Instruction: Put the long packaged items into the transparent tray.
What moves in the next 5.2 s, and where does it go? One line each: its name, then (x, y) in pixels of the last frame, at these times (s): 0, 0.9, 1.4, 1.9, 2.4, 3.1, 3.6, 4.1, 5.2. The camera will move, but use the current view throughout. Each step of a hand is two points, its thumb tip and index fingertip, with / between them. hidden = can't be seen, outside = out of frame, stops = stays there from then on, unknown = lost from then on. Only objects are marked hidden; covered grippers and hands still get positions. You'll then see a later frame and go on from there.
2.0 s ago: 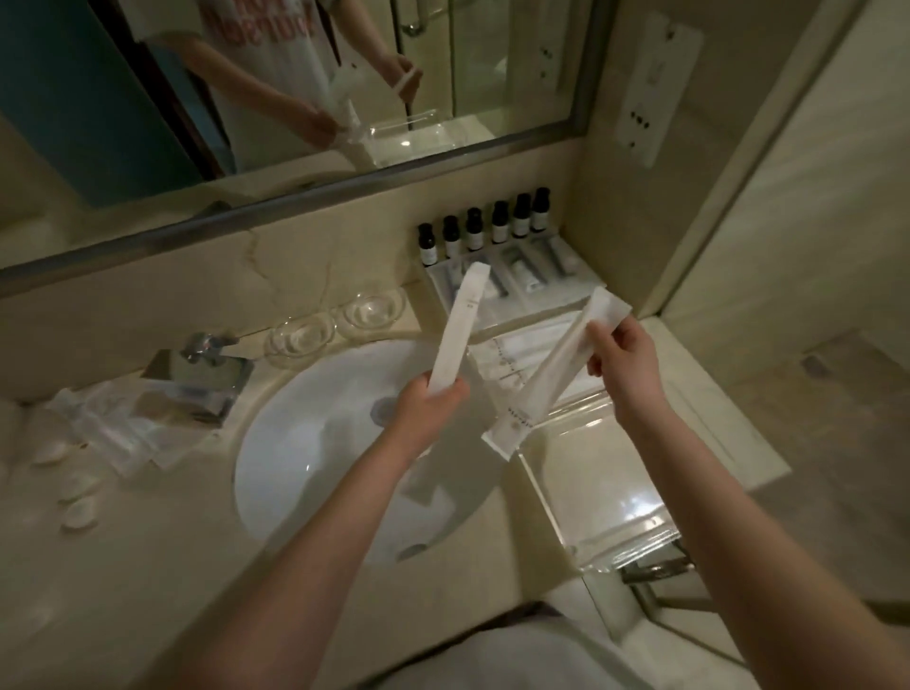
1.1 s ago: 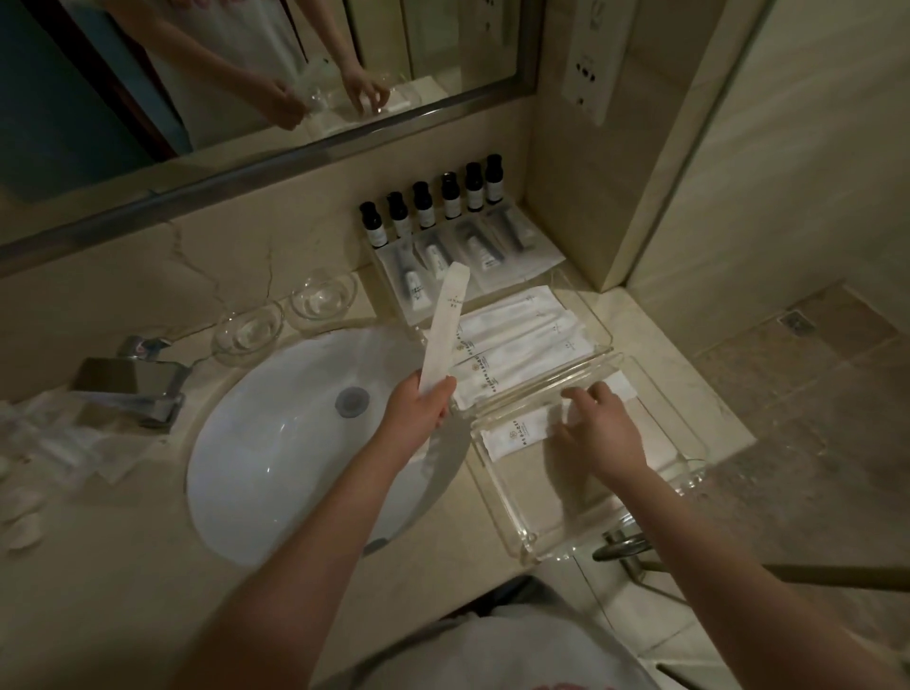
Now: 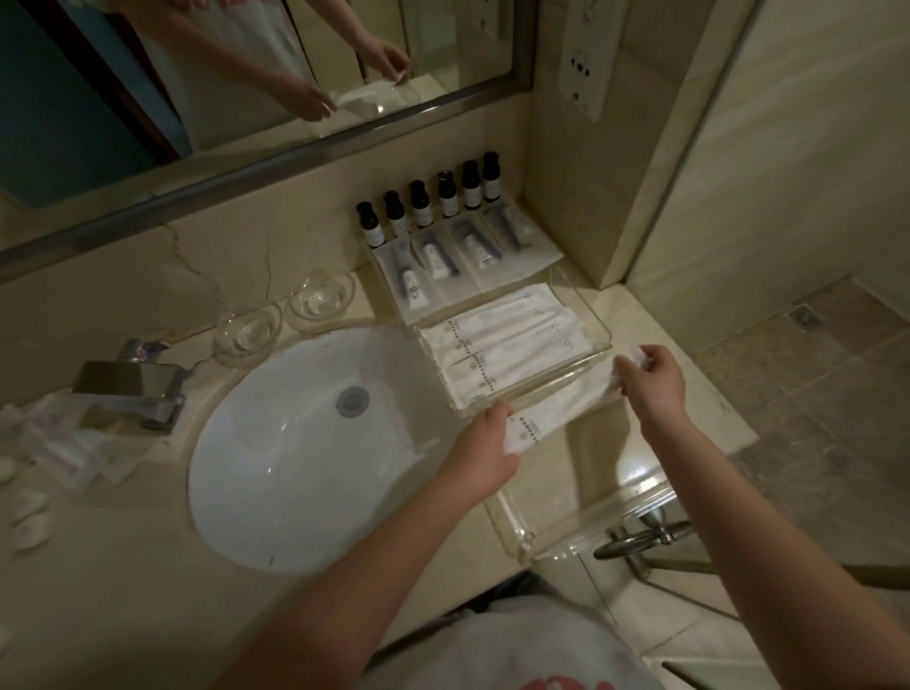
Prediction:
long white packet: (572, 400) (565, 427) stops
long white packet: (85, 434) (85, 434) (85, 434) (85, 434) (85, 434) (69, 430) (77, 411) (43, 429) (414, 409)
long white packet: (50, 445) (50, 445) (50, 445) (50, 445) (50, 445) (45, 447) (48, 449) (4, 448) (320, 395)
left hand: (514, 452)/(510, 412) (510, 514)/(499, 487) (465, 430)/(452, 419) (229, 479)/(214, 457) (25, 560)/(10, 553) (36, 442)/(33, 461) (38, 449)/(39, 456) (7, 450)/(10, 462) (340, 412)/(336, 411)
right hand: (619, 358)/(626, 353) (562, 443)/(569, 429) (530, 425)/(534, 399) (313, 454)/(309, 414) (119, 500)/(114, 465) (94, 450)/(97, 430) (101, 453)/(108, 437) (99, 474)/(86, 460) (446, 406)/(454, 408)

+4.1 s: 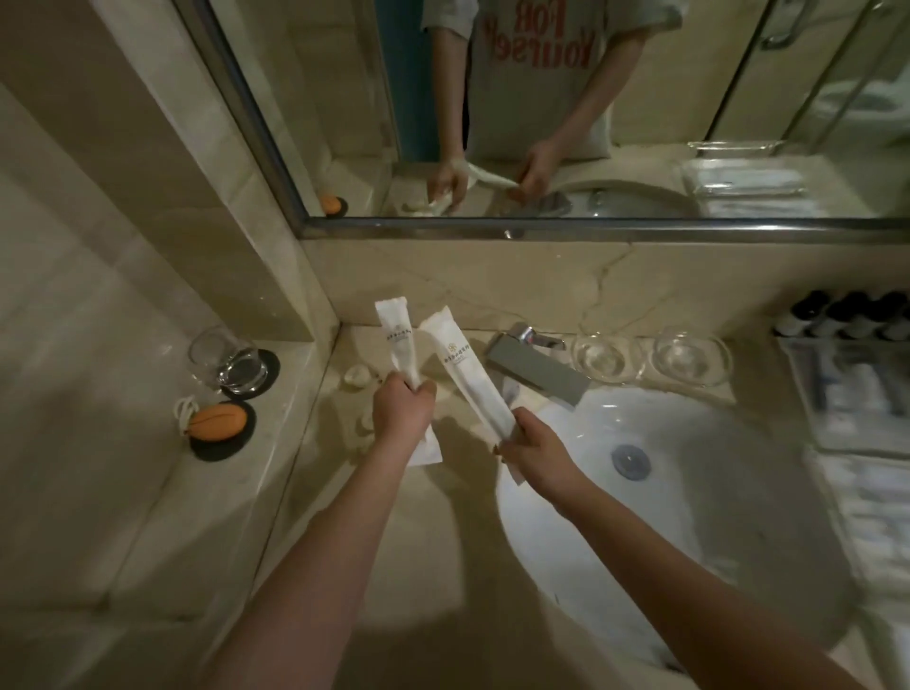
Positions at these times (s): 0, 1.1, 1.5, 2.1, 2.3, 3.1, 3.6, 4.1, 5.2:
long white packet: (473, 384) (886, 572) outside outside outside outside stops
long white packet: (407, 373) (780, 505) outside outside outside outside outside outside outside
left hand: (427, 382)/(419, 391) (798, 533)/(774, 522) (898, 601)/outside outside outside outside outside outside outside
right hand: (501, 447)/(496, 430) outside outside outside outside outside outside outside outside

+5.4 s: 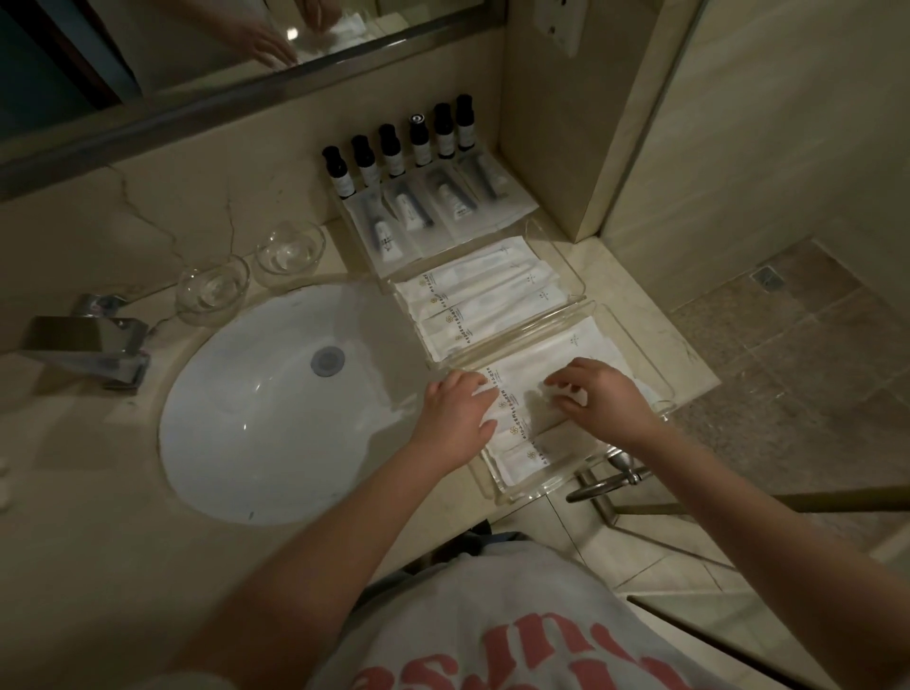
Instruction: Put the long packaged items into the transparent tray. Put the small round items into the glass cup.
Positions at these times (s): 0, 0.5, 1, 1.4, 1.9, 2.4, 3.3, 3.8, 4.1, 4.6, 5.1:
small round white soap: outside outside outside outside outside outside (165, 284) (223, 261) (270, 253) (287, 254) (283, 241)
small round white soap: outside outside outside outside outside outside (270, 238) (300, 239) stops
left hand: (495, 414)/(496, 381) (288, 404)/(272, 372) (14, 548)/outside outside outside outside (169, 290)/(142, 281) (230, 265)/(212, 255) (272, 256)/(258, 244) (287, 254)/(275, 237) (280, 233)/(277, 240)
right hand: (556, 400)/(548, 385) (351, 387)/(340, 354) (96, 469)/(84, 449) (2, 512)/outside outside outside (258, 245)/(265, 236) (299, 232)/(306, 228) (305, 248)/(302, 224) (300, 248)/(301, 230) (298, 242)/(295, 225)

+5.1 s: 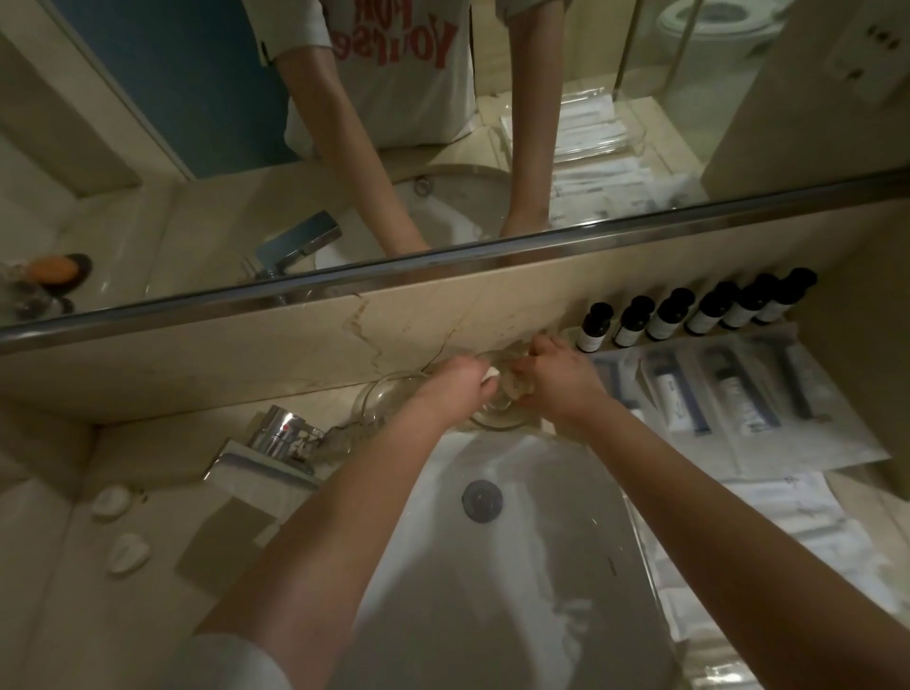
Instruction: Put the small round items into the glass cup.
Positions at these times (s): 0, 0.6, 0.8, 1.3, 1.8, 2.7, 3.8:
small round white soap: (128, 553) (128, 553) (128, 553) (128, 553) (128, 553) (102, 549) (137, 476)
small round white soap: (111, 502) (111, 502) (111, 502) (111, 502) (111, 502) (111, 502) (224, 404)
left hand: (493, 376)/(482, 374) (489, 397)/(483, 370) (487, 402)/(484, 371) (463, 396)/(451, 364) (208, 506)/(192, 466) (112, 549)/(109, 550) (165, 477)/(144, 445)
right hand: (512, 392)/(508, 363) (509, 402)/(511, 367) (509, 402)/(509, 371) (499, 402)/(493, 359) (289, 502)/(279, 454) (116, 501)/(101, 475) (207, 436)/(207, 388)

